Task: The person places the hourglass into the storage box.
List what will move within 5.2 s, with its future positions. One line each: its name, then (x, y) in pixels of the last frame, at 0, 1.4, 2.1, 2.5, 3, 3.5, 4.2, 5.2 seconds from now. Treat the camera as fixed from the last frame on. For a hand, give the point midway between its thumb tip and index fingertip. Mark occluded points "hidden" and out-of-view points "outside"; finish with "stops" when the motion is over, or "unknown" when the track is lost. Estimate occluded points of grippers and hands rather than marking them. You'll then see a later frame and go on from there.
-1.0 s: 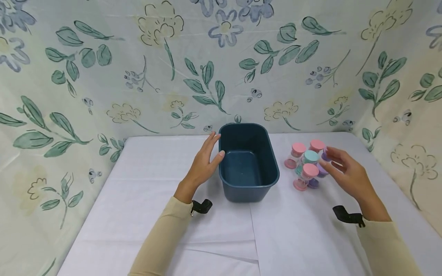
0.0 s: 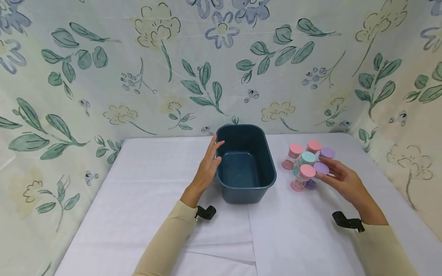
purple hourglass: (316, 176) (319, 175) (326, 169) (328, 164) (329, 158) (320, 152) (302, 147) (274, 145)
right hand: (324, 166) (329, 168) (337, 162) (337, 156) (339, 150) (330, 143) (310, 138) (279, 138)

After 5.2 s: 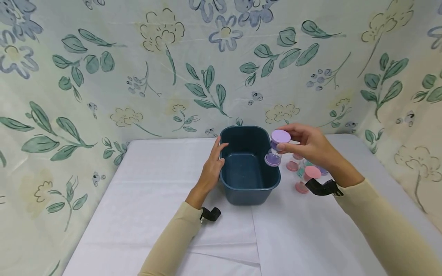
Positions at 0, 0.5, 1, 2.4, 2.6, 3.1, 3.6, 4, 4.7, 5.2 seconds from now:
purple hourglass: (277, 148) (261, 157) (250, 164) (236, 177) (237, 177) (236, 178) stops
right hand: (282, 141) (267, 150) (255, 160) (239, 174) (239, 174) (239, 175) (239, 179) (237, 180) (236, 179) (238, 173)

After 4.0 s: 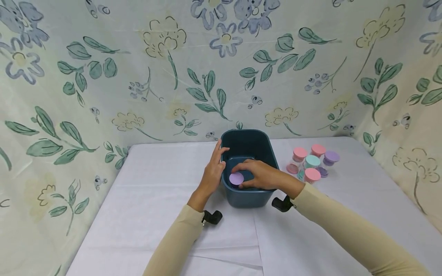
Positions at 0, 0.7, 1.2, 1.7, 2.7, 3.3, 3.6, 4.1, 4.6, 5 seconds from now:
right hand: (239, 181) (238, 180) (239, 174) (241, 167) (256, 155) (278, 151) (287, 150) (302, 147) (309, 146) (316, 146)

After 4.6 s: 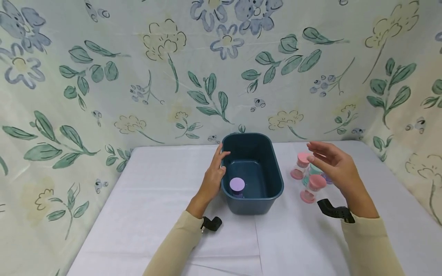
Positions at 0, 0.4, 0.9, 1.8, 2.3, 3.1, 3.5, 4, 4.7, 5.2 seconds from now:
teal hourglass: (311, 173) (311, 173) (311, 173) (311, 173) (311, 172) (309, 178) (311, 172) (313, 171) (317, 174) (320, 170)
right hand: (314, 151) (321, 151) (323, 153) (321, 161) (321, 164) (323, 167) (322, 165) (323, 165) (325, 167) (328, 163)

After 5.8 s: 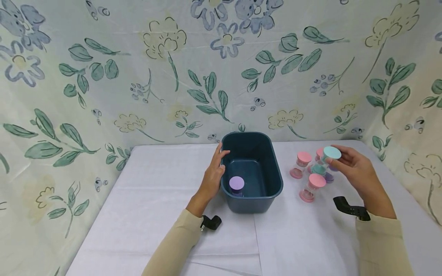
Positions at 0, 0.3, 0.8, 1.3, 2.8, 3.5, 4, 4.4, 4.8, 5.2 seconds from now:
teal hourglass: (325, 162) (326, 160) (333, 156) (330, 155) (287, 153) (268, 154) (260, 155) (256, 157) (255, 158) (250, 160)
right hand: (334, 154) (337, 152) (343, 148) (340, 146) (294, 143) (271, 145) (263, 147) (259, 150) (257, 152) (254, 154)

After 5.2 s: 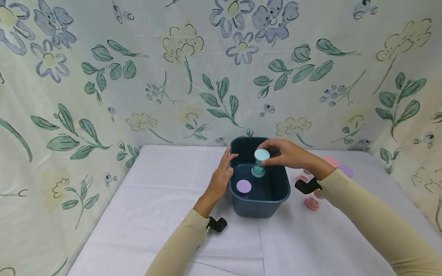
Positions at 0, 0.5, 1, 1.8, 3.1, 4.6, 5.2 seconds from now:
teal hourglass: (260, 163) (254, 166) (250, 169) (247, 172) (244, 173) stops
right hand: (263, 158) (257, 161) (253, 165) (251, 168) (249, 171) (248, 167) (251, 166)

